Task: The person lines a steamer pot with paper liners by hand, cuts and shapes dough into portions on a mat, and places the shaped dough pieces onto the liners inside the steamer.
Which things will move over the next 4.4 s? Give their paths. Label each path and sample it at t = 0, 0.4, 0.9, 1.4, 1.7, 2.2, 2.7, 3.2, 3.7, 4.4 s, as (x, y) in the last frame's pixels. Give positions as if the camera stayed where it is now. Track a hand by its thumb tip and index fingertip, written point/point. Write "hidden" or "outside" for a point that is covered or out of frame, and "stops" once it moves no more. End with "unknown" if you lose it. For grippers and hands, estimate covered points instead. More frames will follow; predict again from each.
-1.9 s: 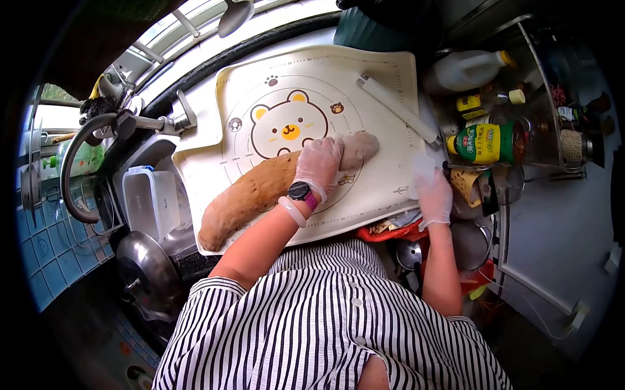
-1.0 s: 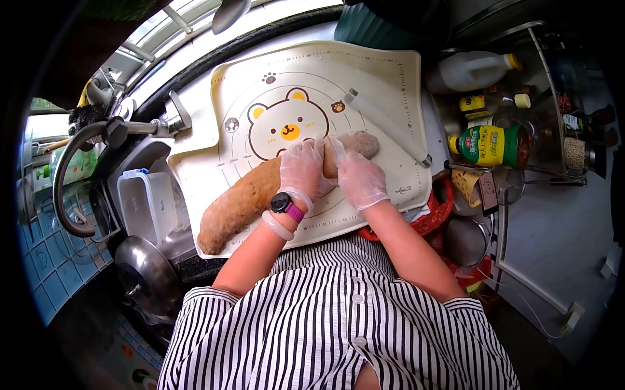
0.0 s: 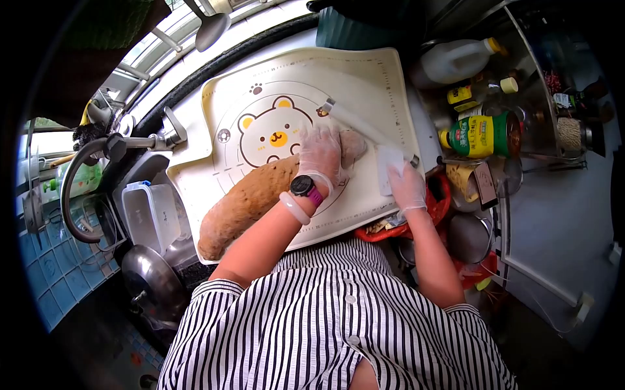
white plastic dough scraper: (391, 168) (365, 150) (396, 157) (398, 160) stops
round brown dough portion: hidden (326, 147) (346, 152) (365, 206) (361, 216) (364, 218) (368, 221) (337, 197) (328, 207) (325, 208)
rough brown dough portion: (353, 146) (353, 146) (371, 149) hidden hidden hidden (408, 281) (488, 304) (365, 186) (368, 158)
left hand: (352, 171)/(331, 124) (350, 170)/(329, 139) (356, 166)/(337, 149) (384, 195)/(384, 186) (380, 216)/(380, 198) (361, 213)/(351, 212) (377, 225)/(375, 221) (361, 187)/(350, 189) (346, 207)/(319, 186) (343, 220)/(305, 199)
right hand: (389, 168)/(396, 167) (370, 159)/(377, 159) (393, 170)/(403, 136) (369, 174)/(363, 155) (370, 200)/(363, 180) (372, 201)/(375, 195) (379, 270)/(381, 284) (452, 316)/(425, 312) (350, 193)/(357, 166) (378, 204)/(381, 173)

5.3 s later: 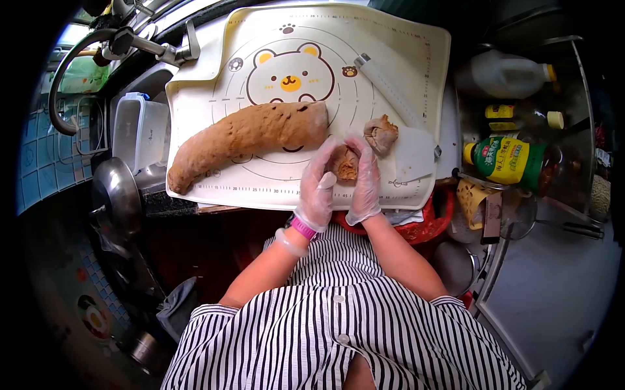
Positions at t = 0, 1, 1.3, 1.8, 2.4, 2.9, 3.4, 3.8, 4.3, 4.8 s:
left hand: (336, 171)/(333, 139) (331, 167)/(329, 134) (325, 174)/(329, 146) (316, 173)/(321, 141) (336, 168)/(335, 138) (336, 169)/(338, 141) (354, 174)/(349, 144) (324, 162)/(334, 137) (344, 175)/(336, 142) (273, 195)/(288, 164)
right hand: (369, 153)/(353, 137) (371, 158)/(360, 139) (365, 144)/(353, 125) (370, 143)/(352, 128) (370, 154)/(358, 135) (358, 146)/(346, 133) (360, 156)/(352, 140) (378, 159)/(363, 139) (368, 159)/(357, 140) (323, 181)/(334, 139)

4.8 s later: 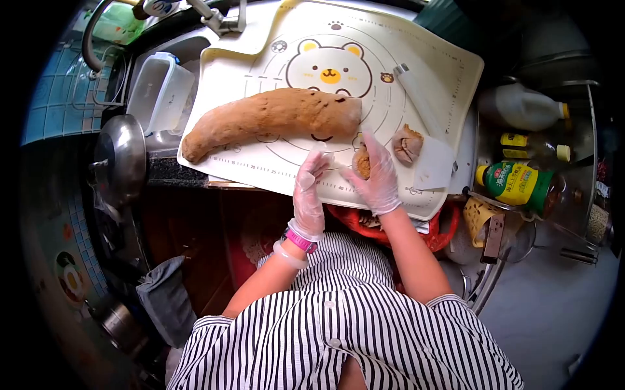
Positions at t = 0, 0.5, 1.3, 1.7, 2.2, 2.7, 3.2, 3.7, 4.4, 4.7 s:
round brown dough portion: (363, 162) (366, 171) (368, 157) (342, 170) (175, 292) (136, 360) (129, 374) (117, 362) (119, 336) (116, 339)
left hand: (303, 174)/(317, 151) (228, 247)/(247, 220) (215, 219)/(238, 204) (249, 194)/(274, 188) (163, 284)/(171, 270) (136, 369)/(128, 350) (134, 382)/(122, 364) (143, 385)/(133, 372) (152, 384)/(145, 371) (154, 381)/(147, 371)
right hand: (346, 175)/(367, 135) (345, 177)/(367, 149) (342, 156)/(375, 140) (318, 182)/(324, 164) (179, 312)/(142, 297) (144, 362)/(135, 360) (135, 374)/(130, 373) (123, 361)/(120, 356) (121, 333)/(120, 331) (121, 338)/(114, 334)

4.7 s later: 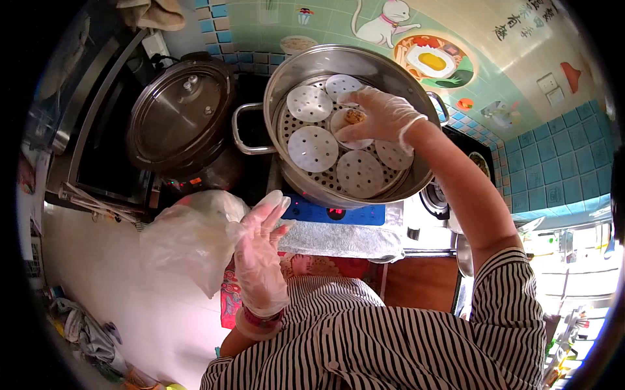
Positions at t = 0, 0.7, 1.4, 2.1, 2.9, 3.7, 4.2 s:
rough brown dough portion: hidden hidden outside outside (486, 381) (472, 363) (411, 349)
left hand: (236, 232)/(267, 203) (398, 281)/(409, 258) (485, 379)/(478, 381) (466, 382)/(453, 384) outside/(492, 376) (480, 345)/(486, 344) (412, 320)/(429, 315)
right hand: (348, 136)/(346, 105) (472, 252)/(475, 241) outside outside outside/(495, 382) (464, 368)/(487, 358) (400, 364)/(430, 343)

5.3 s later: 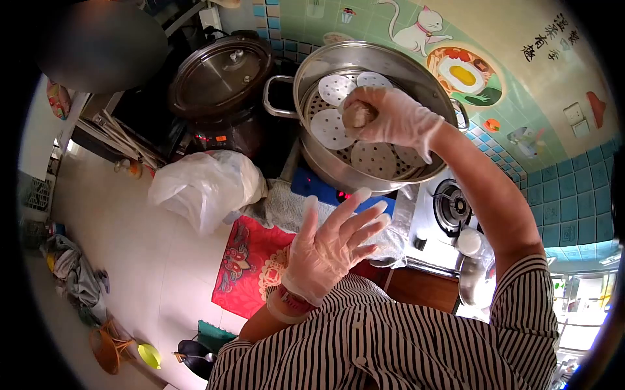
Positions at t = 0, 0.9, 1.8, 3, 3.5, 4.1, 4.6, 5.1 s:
rough brown dough portion: (359, 115) (328, 125) (336, 126) (336, 126) hidden hidden hidden hidden
right hand: (357, 139)/(350, 115) (330, 137)/(330, 115) (332, 103)/(345, 90) (427, 258)/(428, 251) (373, 385)/(372, 382) outside outside outside

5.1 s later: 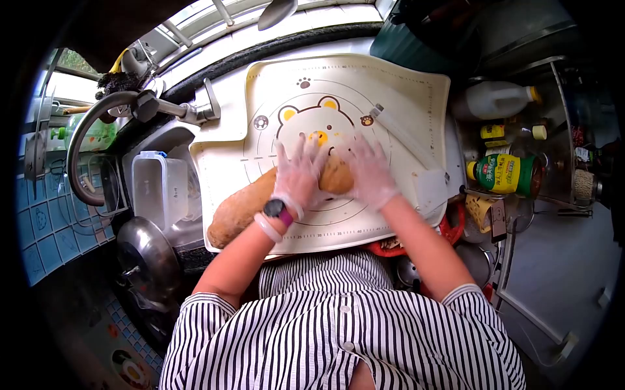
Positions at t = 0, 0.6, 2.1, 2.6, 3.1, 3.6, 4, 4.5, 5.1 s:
long brown dough log: (278, 187) (285, 185) (273, 192) (269, 194) stops
white plastic dough scraper: (432, 189) (430, 188) (337, 166) (324, 147) (347, 204) (405, 188) hidden hidden hidden
thick brown dough chunk: hidden hidden hidden hidden (339, 169) (355, 165) (370, 180) (368, 225) (372, 242)
left hand: (334, 194)/(325, 148) (354, 191)/(343, 148) (325, 185)/(319, 150) (315, 183)/(311, 154) (329, 193)/(310, 149) (354, 179)/(348, 146) (357, 183)/(357, 176) (378, 225)/(384, 218) (385, 252)/(390, 238)
right hand: (339, 192)/(340, 145) (423, 198)/(452, 179) (336, 178)/(345, 180) (323, 156)/(331, 160) (351, 219)/(358, 219) (408, 188)/(430, 175) (382, 194)/(386, 157) (384, 218)/(370, 190) (383, 227)/(384, 217)

